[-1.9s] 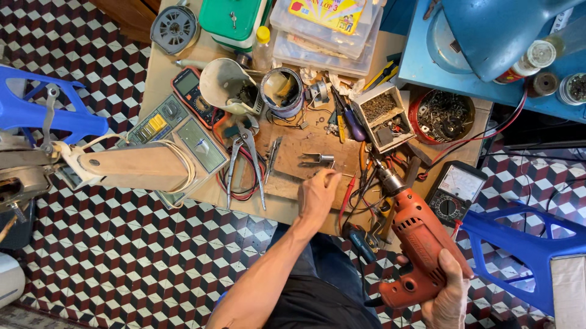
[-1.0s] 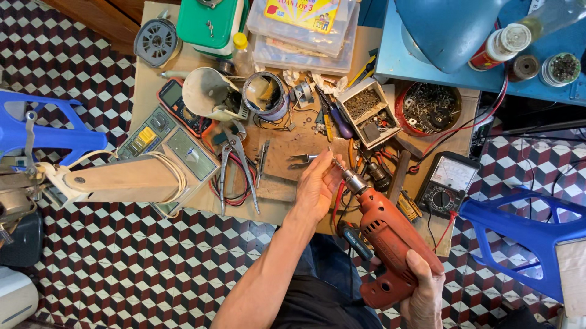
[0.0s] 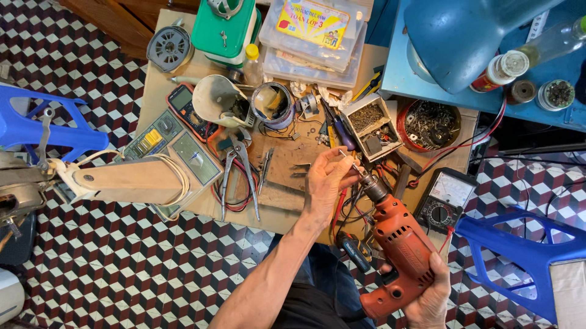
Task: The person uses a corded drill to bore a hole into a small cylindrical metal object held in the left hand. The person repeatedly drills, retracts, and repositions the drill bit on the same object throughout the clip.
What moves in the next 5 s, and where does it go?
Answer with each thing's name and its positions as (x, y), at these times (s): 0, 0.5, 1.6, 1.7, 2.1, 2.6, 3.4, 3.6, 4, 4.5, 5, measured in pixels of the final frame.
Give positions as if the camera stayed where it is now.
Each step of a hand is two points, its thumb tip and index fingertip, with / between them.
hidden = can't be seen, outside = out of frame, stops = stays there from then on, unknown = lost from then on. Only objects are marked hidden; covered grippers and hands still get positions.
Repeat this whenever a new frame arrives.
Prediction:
orange corded drill: (403, 241) (408, 239) (412, 237) (412, 237) (409, 237) (396, 237) (389, 217) (387, 206) (380, 191) (380, 204) (363, 210)
small metal cylinder with prongs: (302, 169) (302, 169) (311, 167) (313, 166) (310, 156) (316, 154) stops
thin drill bit: (348, 158) (356, 156) (362, 156) (365, 156) (347, 158) (327, 168) (329, 160) (331, 156) (331, 148) hidden hidden
left hand: (348, 160)/(345, 150) (337, 143)/(344, 146) (303, 180)/(304, 164) (303, 176)/(305, 164) (311, 168)/(308, 157) stops
right hand: (437, 256)/(406, 236) (444, 256)/(413, 233) (449, 254)/(421, 233) (450, 255)/(420, 233) (445, 251)/(415, 233) (421, 243)/(406, 236) (408, 218)/(396, 221) (399, 201)/(394, 210) (384, 182)/(384, 185) (394, 203)/(386, 205) (380, 211)/(378, 214)

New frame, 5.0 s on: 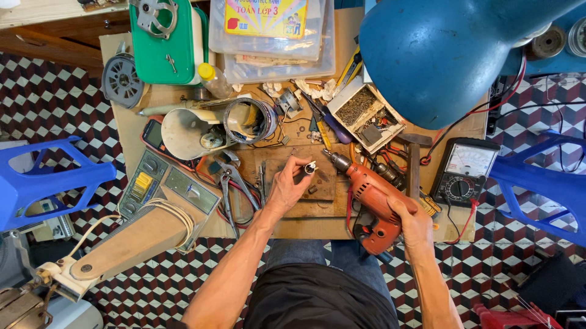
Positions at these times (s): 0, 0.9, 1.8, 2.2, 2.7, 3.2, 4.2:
right hand: (394, 200)/(393, 197) (313, 167)/(316, 163) (313, 171)/(314, 168) (314, 171)/(315, 170) (311, 173)/(315, 170) (308, 178)/(312, 175) (314, 175)/(319, 172)

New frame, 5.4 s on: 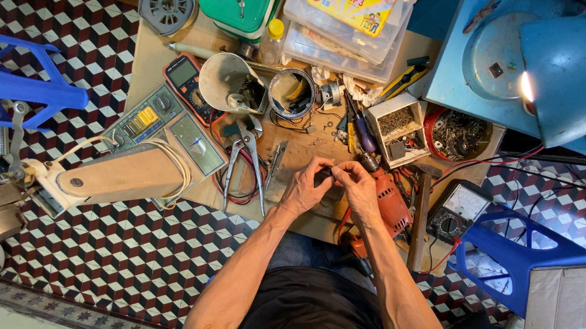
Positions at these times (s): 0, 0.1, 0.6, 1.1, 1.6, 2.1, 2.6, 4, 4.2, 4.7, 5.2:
orange corded drill: (388, 203) (388, 203) (388, 203) (388, 203) (388, 203) (388, 203) (388, 203) (392, 202) (397, 219) (442, 244) (402, 231)
thin drill bit: hidden hidden hidden hidden hidden hidden hidden (362, 144) (361, 160) (350, 167) (336, 176)
right hand: (335, 170)/(335, 170) (335, 170)/(335, 170) (335, 172)/(336, 169) (336, 170)/(335, 169) (337, 169)/(335, 169) (336, 167)/(336, 169) (337, 169)/(337, 170) (403, 221)/(387, 214) (408, 238)/(393, 229) (466, 248)/(464, 228) (416, 235)/(419, 216)

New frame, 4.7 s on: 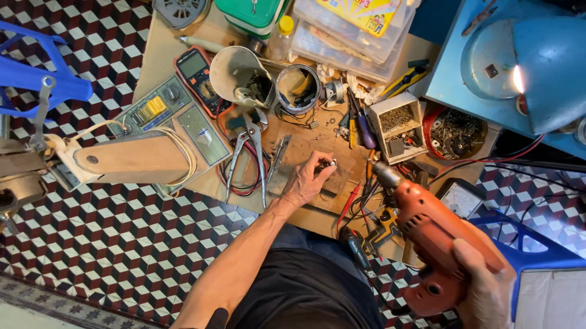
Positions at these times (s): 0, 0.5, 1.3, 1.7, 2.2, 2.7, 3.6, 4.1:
orange corded drill: (438, 233) (402, 221) (398, 213) (391, 193) (395, 188) (387, 194) (402, 202) (389, 201)
thin drill bit: (350, 160) (337, 167) (336, 166) hidden hidden hidden hidden hidden
left hand: (334, 167)/(328, 158) (333, 168)/(328, 159) (333, 169)/(328, 158) (335, 169)/(331, 161) (332, 168)/(330, 160) (331, 174)/(333, 160) (325, 177)/(334, 167) (319, 177)/(332, 167)
right hand: (460, 238)/(458, 220) (413, 225)/(416, 208) (406, 217)/(413, 202) (386, 212)/(402, 173) (384, 212)/(402, 173) (378, 216)/(399, 171) (397, 217)/(416, 191) (377, 216)/(399, 185)

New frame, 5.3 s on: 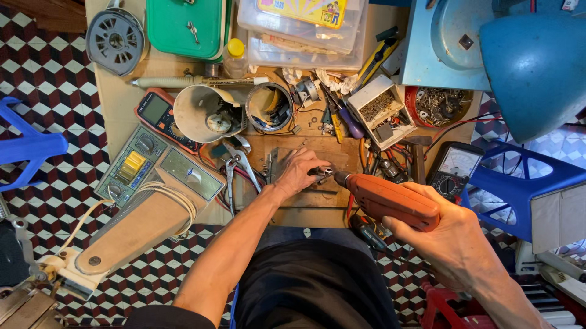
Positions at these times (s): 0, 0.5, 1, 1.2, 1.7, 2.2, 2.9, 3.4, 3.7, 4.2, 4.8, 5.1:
orange corded drill: (392, 203) (394, 200) (388, 198) (379, 205) (419, 228) (405, 224) (367, 251) (402, 252) (406, 238) (403, 237) (400, 233) (399, 230)
thin drill bit: hidden hidden hidden hidden hidden (350, 177) (349, 185) (347, 190) (345, 184) (343, 184) hidden hidden
right hand: (385, 220)/(400, 189) (387, 216)/(404, 185) (379, 215)/(393, 184) (378, 218)/(395, 185) (415, 245)/(434, 220) (403, 238)/(418, 215) (369, 265)/(379, 242) (401, 268)/(412, 245) (409, 254)/(417, 231) (405, 252)/(411, 229) (404, 247)/(409, 225) (402, 247)/(406, 225)

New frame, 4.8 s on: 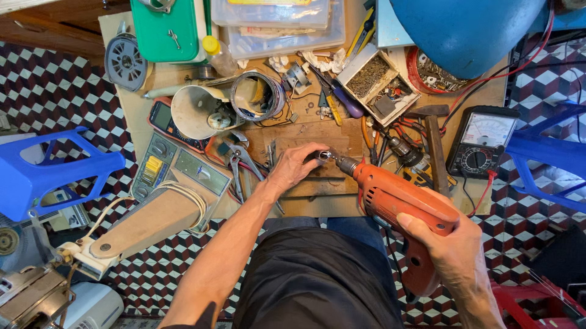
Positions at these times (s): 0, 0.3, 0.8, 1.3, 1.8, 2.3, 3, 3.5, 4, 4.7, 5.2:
orange corded drill: (404, 203) (403, 201) (396, 206) (394, 205) (392, 204) (388, 193) (381, 186) (380, 171) (393, 147) (384, 173) (380, 167)
small metal cylinder with prongs: (323, 155) (323, 155) (323, 154) (325, 157) (324, 158) (321, 159) (323, 157) (319, 154) (319, 156) (326, 161) (333, 162)
left hand: (320, 165)/(326, 148) (321, 164)/(326, 146) (321, 162)/(329, 143) (327, 163)/(332, 146) (325, 162)/(333, 151) (326, 165)/(326, 150) (328, 166)/(327, 145) (327, 162)/(324, 148) (326, 164)/(324, 154) (325, 168)/(330, 151) (331, 171)/(336, 153)
right hand: (405, 217)/(416, 195) (404, 217)/(414, 195) (392, 228)/(411, 196) (390, 226)/(409, 193) (386, 226)/(406, 191) (385, 214)/(405, 172) (379, 212)/(392, 167) (372, 192)/(383, 154) (384, 157)/(384, 140) (374, 189)/(391, 152) (372, 185)/(387, 154)

